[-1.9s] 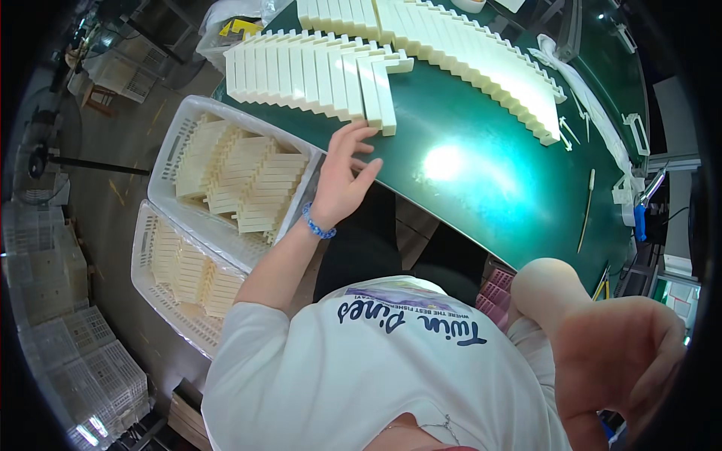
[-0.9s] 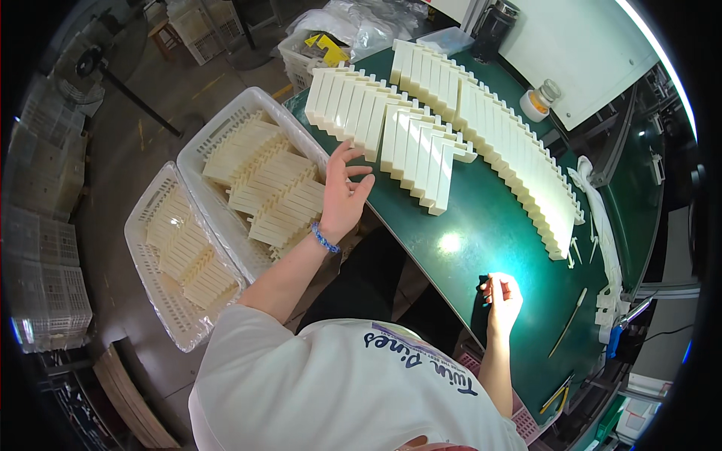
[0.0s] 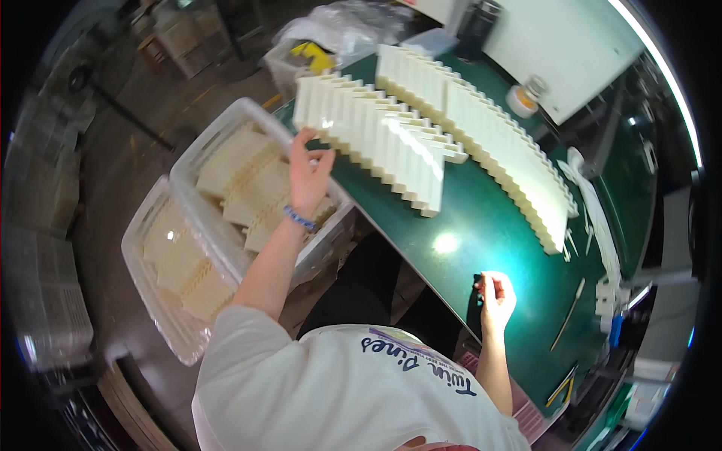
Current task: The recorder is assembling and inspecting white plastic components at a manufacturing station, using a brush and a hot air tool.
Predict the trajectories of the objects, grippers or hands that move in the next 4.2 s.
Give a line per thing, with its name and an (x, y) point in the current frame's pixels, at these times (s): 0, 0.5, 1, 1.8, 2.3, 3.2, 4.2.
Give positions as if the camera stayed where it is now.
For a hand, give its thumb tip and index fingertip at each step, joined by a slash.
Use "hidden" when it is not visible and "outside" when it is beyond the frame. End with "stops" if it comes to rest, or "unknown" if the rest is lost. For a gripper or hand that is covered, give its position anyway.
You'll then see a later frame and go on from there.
wooden brush with white wrapped tip: (567, 313) (567, 313) (555, 302) (572, 327) (520, 325) (540, 323) (546, 331)
white plastic component: (435, 180) (435, 180) (432, 183) (515, 281) (477, 284) (473, 279) (482, 243)
left hand: (327, 154)/(308, 133) (303, 153)/(292, 136) (433, 232)/(447, 227) (517, 304)/(535, 268) (491, 275)/(494, 276) (484, 297)/(486, 274) (492, 265)/(493, 230)
right hand: (484, 276)/(481, 275) (540, 286)/(540, 281) (566, 296)/(568, 293) (575, 311)/(563, 288) (518, 304)/(502, 303) (543, 294)/(527, 298) (537, 303)/(524, 314)

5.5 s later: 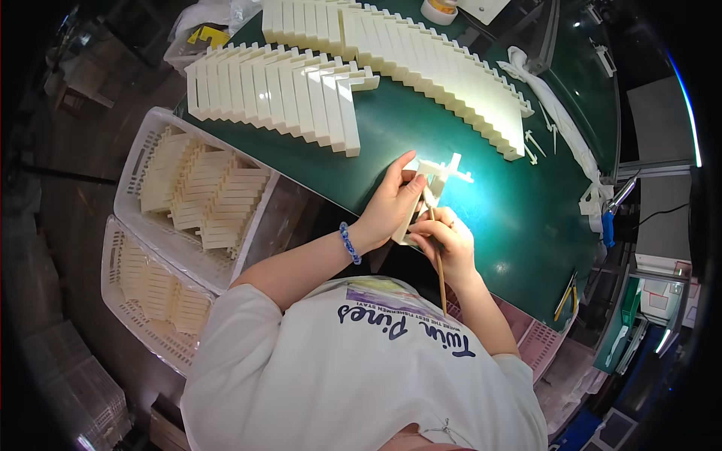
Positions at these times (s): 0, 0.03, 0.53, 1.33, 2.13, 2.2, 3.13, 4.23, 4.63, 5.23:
wooden brush with white wrapped tip: (435, 246) (433, 244) (439, 197) (483, 244) (449, 244) (437, 247) (352, 293) (324, 257) (342, 273) (504, 217)
white plastic component: (426, 194) (420, 195) (407, 132) (453, 185) (393, 167) (375, 173) (289, 231) hidden hidden hidden
pair of nested white plastic components: (342, 112) (342, 112) (342, 112) (411, 168) (152, 301) (170, 322) hidden hidden hidden hidden
left hand: (417, 175)/(416, 156) (414, 175)/(413, 156) (335, 178)/(317, 146) (374, 174)/(410, 150) (177, 319)/(155, 307) (183, 333)/(163, 322) (216, 338)/(209, 333) (196, 312)/(189, 314) (234, 287)/(233, 288) (168, 261)/(172, 261)
right hand: (419, 236)/(424, 218) (412, 239)/(418, 219) (408, 174)/(407, 169) (466, 230)/(468, 223) (425, 219)/(417, 210) (409, 223)/(402, 213) (327, 268)/(317, 263) (309, 258)/(303, 260) (322, 269)/(316, 272) (501, 187)/(484, 182)

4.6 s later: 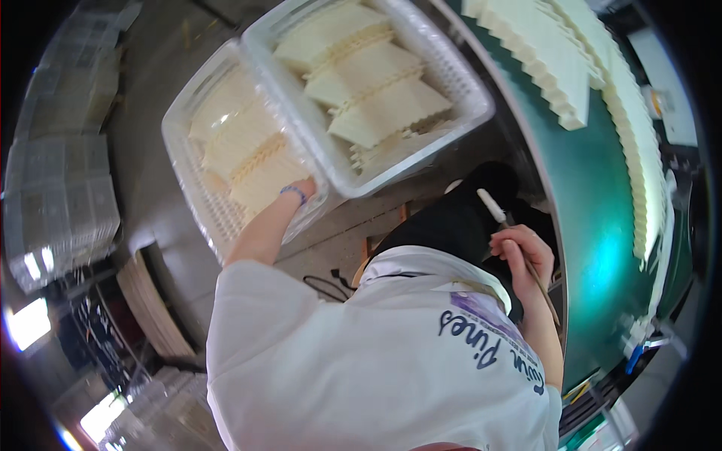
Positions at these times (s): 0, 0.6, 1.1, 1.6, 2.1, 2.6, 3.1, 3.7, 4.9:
wooden brush with white wrapped tip: (521, 253) (620, 278) (629, 250) (625, 247) (624, 247) (625, 248) (626, 248) (626, 248) (631, 243)
left hand: (299, 188)/(296, 188) (283, 122)/(287, 126) (608, 252)/(621, 228) (605, 248)/(622, 218) (613, 241)/(622, 199) (621, 222)/(622, 183) (619, 226)/(619, 188) (619, 202)/(616, 160) (612, 148)/(607, 118)
right hand: (500, 237)/(490, 236) (631, 256)/(623, 244) (635, 235)/(636, 229) (630, 230)/(631, 224) (628, 229)/(629, 224) (630, 231)/(629, 225) (630, 231)/(629, 226) (630, 232)/(628, 226) (639, 224)/(642, 218)

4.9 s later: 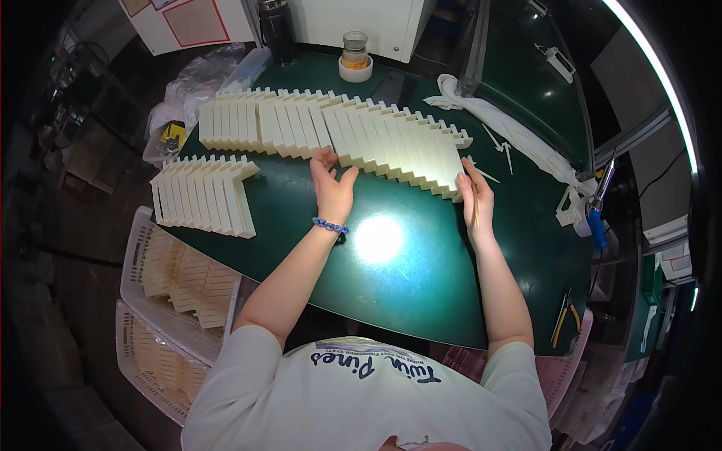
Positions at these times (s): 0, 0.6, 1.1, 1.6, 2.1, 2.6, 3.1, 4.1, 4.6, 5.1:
wooden brush with white wrapped tip: (474, 197) (505, 330) (525, 310) (522, 295) (510, 289) (504, 283) (500, 255) (442, 211) (409, 214) (384, 205)
stack of nested white plastic components: (399, 147) (426, 280) (423, 293) (415, 279) (417, 280) (413, 283) stops
left hand: (352, 169)/(330, 152) (358, 301)/(348, 290) (411, 358)/(416, 352) (466, 350)/(489, 340) (466, 349)/(489, 339) (468, 349)/(489, 340) (471, 348)/(491, 339) (471, 349)/(489, 340) (476, 349)/(487, 342) (480, 348)/(485, 343)
right hand: (459, 176)/(467, 160) (493, 313)/(502, 289) (537, 322)/(526, 300) (539, 303)/(524, 306) (532, 295)/(514, 304) (531, 285)/(512, 292) (519, 259)/(503, 272) (459, 204)/(456, 229) (431, 199)/(432, 225) (406, 187)/(406, 212)

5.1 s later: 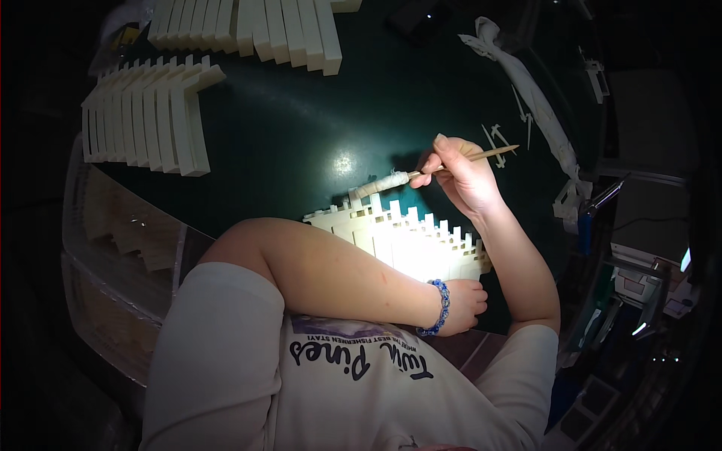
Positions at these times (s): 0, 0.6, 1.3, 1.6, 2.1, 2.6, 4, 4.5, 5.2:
wooden brush with white wrapped tip: (434, 171) (523, 236) (526, 230) stops
stack of nested white plastic components: (404, 242) (402, 234) (404, 258) (425, 232) (430, 227) (430, 230) (430, 223) stops
left hand: (461, 327)/(465, 321) (456, 326)/(481, 319) (324, 233)/(314, 183) (334, 228)/(328, 145) (352, 228)/(367, 179) (353, 227)/(369, 175) (305, 188)/(331, 163) (298, 186)/(327, 165) (282, 145)/(312, 133)
right hand: (434, 137)/(425, 167) (526, 224)/(527, 212) (470, 281)/(461, 275) (482, 281)/(482, 270) (489, 257)/(504, 242) (490, 257)/(504, 241) (477, 261)/(494, 244) (495, 271)/(501, 247) (491, 272)/(506, 242)

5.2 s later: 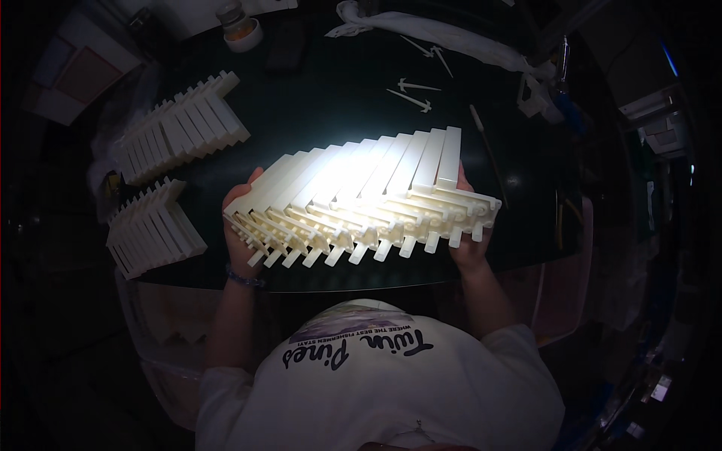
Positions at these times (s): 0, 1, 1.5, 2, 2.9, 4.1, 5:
stack of nested white plastic components: (363, 197) (355, 228) (353, 225) (360, 212) (356, 303) (365, 319) (370, 318)
thin metal blade tool: hidden (557, 224) (557, 224) (557, 224) (563, 196) (482, 285) (451, 305)
left hand: (231, 207)/(247, 188) (273, 238)/(254, 209) (268, 236)/(261, 222) (297, 249)/(320, 205) (333, 340)/(358, 291) (332, 349)/(363, 296) (337, 355)/(369, 310)
right hand: (453, 209)/(456, 174) (432, 228)/(424, 226) (433, 221)/(425, 222) (434, 173)/(430, 177) (551, 203)/(551, 202) (467, 279)/(458, 273) (463, 291)/(455, 283)

